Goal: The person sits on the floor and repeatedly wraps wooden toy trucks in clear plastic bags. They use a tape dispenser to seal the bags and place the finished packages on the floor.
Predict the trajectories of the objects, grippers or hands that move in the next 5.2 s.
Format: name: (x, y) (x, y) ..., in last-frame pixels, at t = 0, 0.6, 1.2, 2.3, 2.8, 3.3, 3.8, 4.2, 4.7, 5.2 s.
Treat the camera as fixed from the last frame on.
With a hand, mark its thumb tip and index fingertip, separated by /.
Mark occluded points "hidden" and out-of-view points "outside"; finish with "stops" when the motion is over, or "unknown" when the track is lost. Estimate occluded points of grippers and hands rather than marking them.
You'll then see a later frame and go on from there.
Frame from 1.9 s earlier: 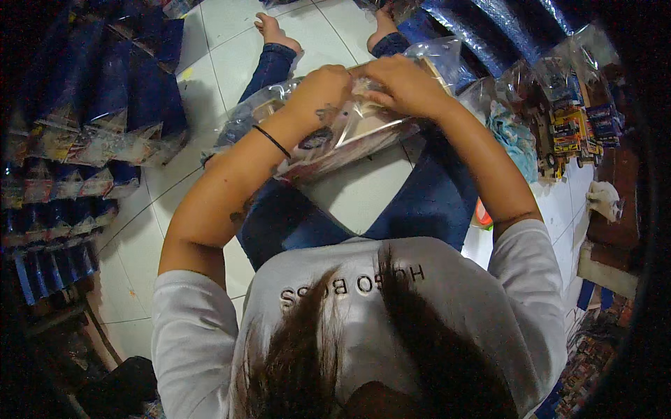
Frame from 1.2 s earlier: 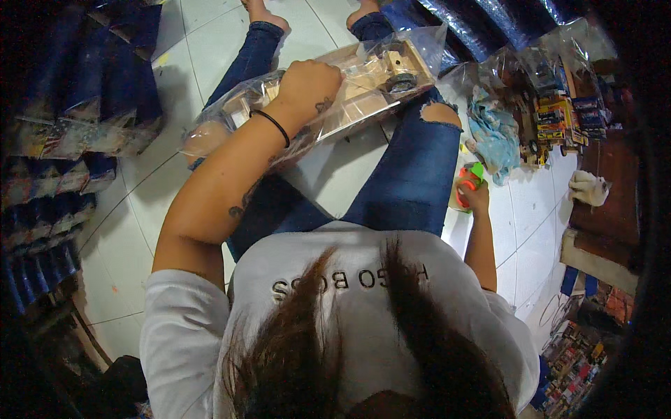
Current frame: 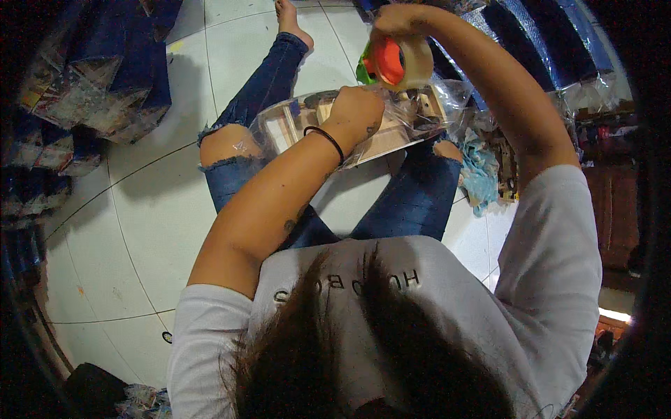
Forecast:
red and blue toy truck in clear plastic bag: (354, 126) (352, 127) (346, 122) (396, 125) (400, 158) (397, 166) (422, 179) (397, 161) (403, 165) (414, 163)
green and orange tape dispenser: (393, 61) (423, 146) (458, 197) (487, 214) stops
left hand: (368, 113)/(364, 114) (371, 121)/(363, 117) (365, 101)/(354, 97) (351, 119)/(351, 129) (366, 165)/(343, 145) (385, 223)/(421, 178) (389, 259)/(456, 202) (409, 72)/(404, 46) (372, 241)/(418, 182) (390, 248)/(461, 189)
right hand: (368, 47)/(376, 45) (432, 151)/(437, 127) (441, 209)/(448, 182) (426, 90)/(418, 81) (432, 21)/(423, 17) (407, 134)/(399, 119) (433, 174)/(462, 110) (431, 77)/(459, 18) (422, 74)/(410, 69) (426, 216)/(417, 189)

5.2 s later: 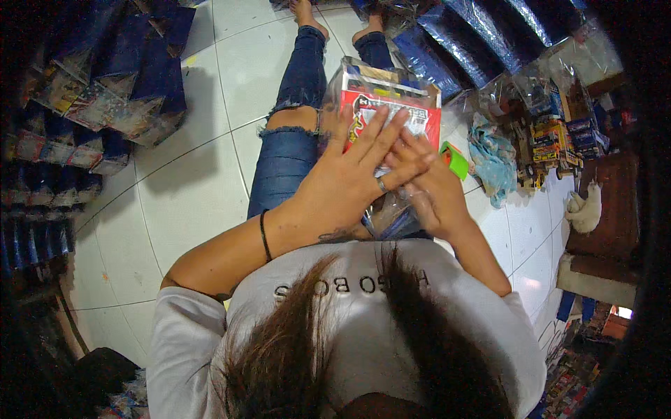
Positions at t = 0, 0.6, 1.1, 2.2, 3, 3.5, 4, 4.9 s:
red and blue toy truck in clear plastic bag: (386, 134) (384, 127) (377, 138) (377, 126) (366, 68) (378, 92) (382, 90) (375, 94)
green and orange tape dispenser: (454, 161) (490, 147) (295, 98) (451, 158) (455, 162) (455, 162) (455, 162) (444, 163)
left hand: (371, 224)/(430, 152) (380, 220)/(404, 132) (374, 217)/(400, 129) (343, 179)/(324, 74) (382, 37)/(348, 34) (350, 97)/(318, 71) (371, 133)/(349, 32) (378, 144)/(392, 96)
right hand: (406, 188)/(389, 159) (502, 149)/(500, 141) (318, 100)/(264, 90) (457, 161)/(454, 140) (426, 122)/(434, 101) (433, 40)/(393, 41) (416, 6)/outside (439, 164)/(453, 162)

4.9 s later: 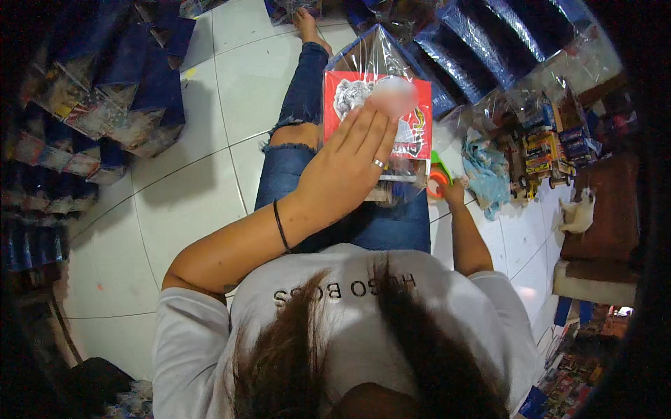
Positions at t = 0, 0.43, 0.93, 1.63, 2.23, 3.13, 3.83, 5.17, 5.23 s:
red and blue toy truck in clear plastic bag: (377, 115) (374, 125) (379, 139) (377, 127) (364, 113) (363, 103) (317, 122) (275, 134) (273, 133)
green and orange tape dispenser: (438, 178) (403, 53) (300, 96) (488, 146) (444, 179) hidden (445, 178) stops
left hand: (378, 162)/(392, 116) (382, 166)/(394, 123) (378, 163)/(390, 124) (362, 169)/(381, 134) (435, 182)/(458, 149) (350, 138)/(323, 72) (299, 148)/(279, 120) (278, 81)/(287, 89) (279, 81)/(289, 90)
right hand: (434, 179)/(447, 177) (451, 75)/(464, 18) (358, 98)/(318, 76) (507, 172)/(495, 143) (448, 187)/(450, 171) (417, 65)/(379, 66) (312, 88)/(299, 70) (298, 86)/(298, 72) (303, 89)/(299, 74)

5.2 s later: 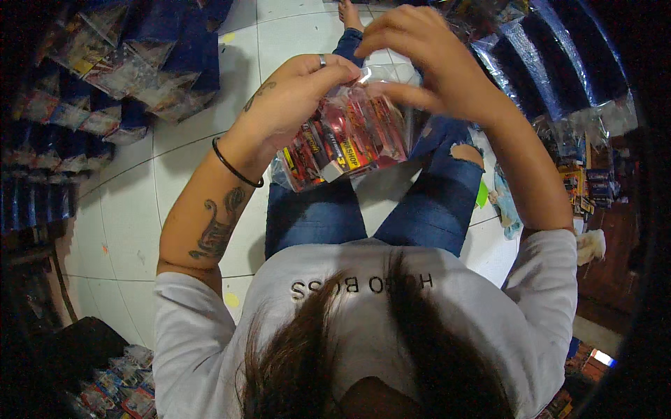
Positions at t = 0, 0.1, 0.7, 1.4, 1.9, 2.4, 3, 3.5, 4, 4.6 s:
left hand: (354, 68)/(360, 79) (356, 69)/(363, 81) (364, 81)/(364, 96) (359, 104)/(352, 89) (307, 116)/(304, 103) (361, 95)/(354, 103) (340, 116)/(338, 108) (355, 106)/(349, 97) (358, 109)/(354, 93) (318, 129)/(317, 119)
right hand: (376, 79)/(378, 64) (379, 83)/(380, 66) (388, 91)/(381, 74) (394, 97)/(385, 82) (387, 103)/(380, 90) (384, 107)/(377, 92) (392, 112)/(381, 97) (375, 112)/(372, 98) (386, 112)/(379, 103) (389, 118)/(381, 103)

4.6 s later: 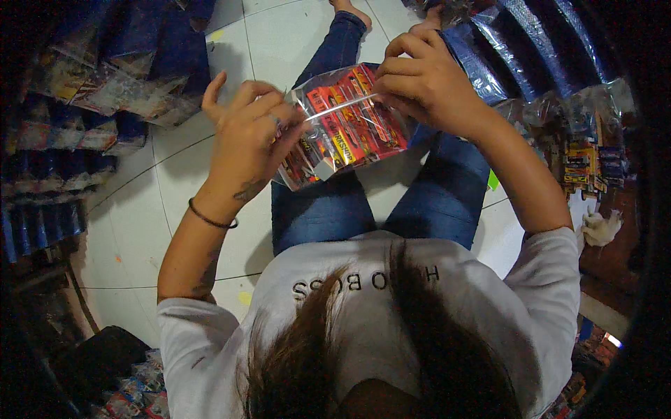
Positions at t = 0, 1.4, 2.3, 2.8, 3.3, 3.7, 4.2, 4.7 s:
red and blue toy truck in clear plastic bag: (351, 120) (365, 122) (350, 127) (368, 124) (374, 130) (368, 132) (367, 136) (351, 153)
green and orange tape dispenser: (493, 180) (493, 180) (493, 180) (493, 180) (488, 158) (470, 105) (346, 66) (340, 163)
left hand: (310, 124)/(307, 114) (348, 117)/(349, 108) (309, 153)/(304, 144) (337, 170)/(334, 131) (359, 187)/(358, 143) (360, 194)/(360, 154) (354, 194)/(358, 159) (354, 191)/(350, 160)
right hand: (387, 104)/(377, 89) (424, 79)/(415, 65) (344, 167)/(330, 141) (345, 166)/(339, 142) (482, 165)/(499, 162) (508, 116)/(516, 68) (357, 52)/(348, 37) (375, 118)/(364, 75)

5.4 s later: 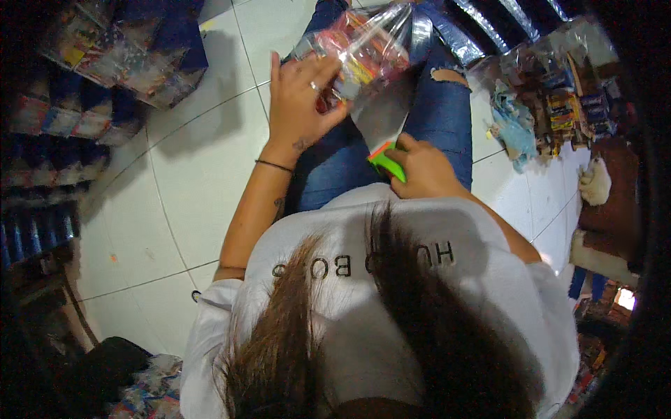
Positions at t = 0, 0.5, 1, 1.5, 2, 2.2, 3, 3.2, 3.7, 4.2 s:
red and blue toy truck in clear plastic bag: (359, 58) (357, 58) (361, 58) (347, 55) (395, 83) (399, 67) (205, 184) (191, 192) (142, 216) (116, 215)
green and orange tape dispenser: (388, 161) (501, 117) (482, 135) (487, 143) (493, 152) (493, 152) hidden hidden hidden hidden
left hand: (343, 102)/(341, 64) (345, 125)/(368, 103) (343, 126)/(316, 49) (300, 111)/(248, 70) (300, 27)/(278, 8) (306, 19)/(235, 24) (208, 265)/(217, 244) (201, 250)/(210, 227) (137, 261)/(137, 244) (149, 227)/(117, 220)
right hand: (400, 171)/(390, 140) (507, 132)/(514, 122) (483, 131)/(498, 132) (429, 6)/(429, 15) (472, 86)/(452, 84) (481, 88)/(463, 81) (238, 163)/(237, 164) (227, 184)/(225, 175) (311, 124)/(293, 106) (335, 149)/(323, 133)

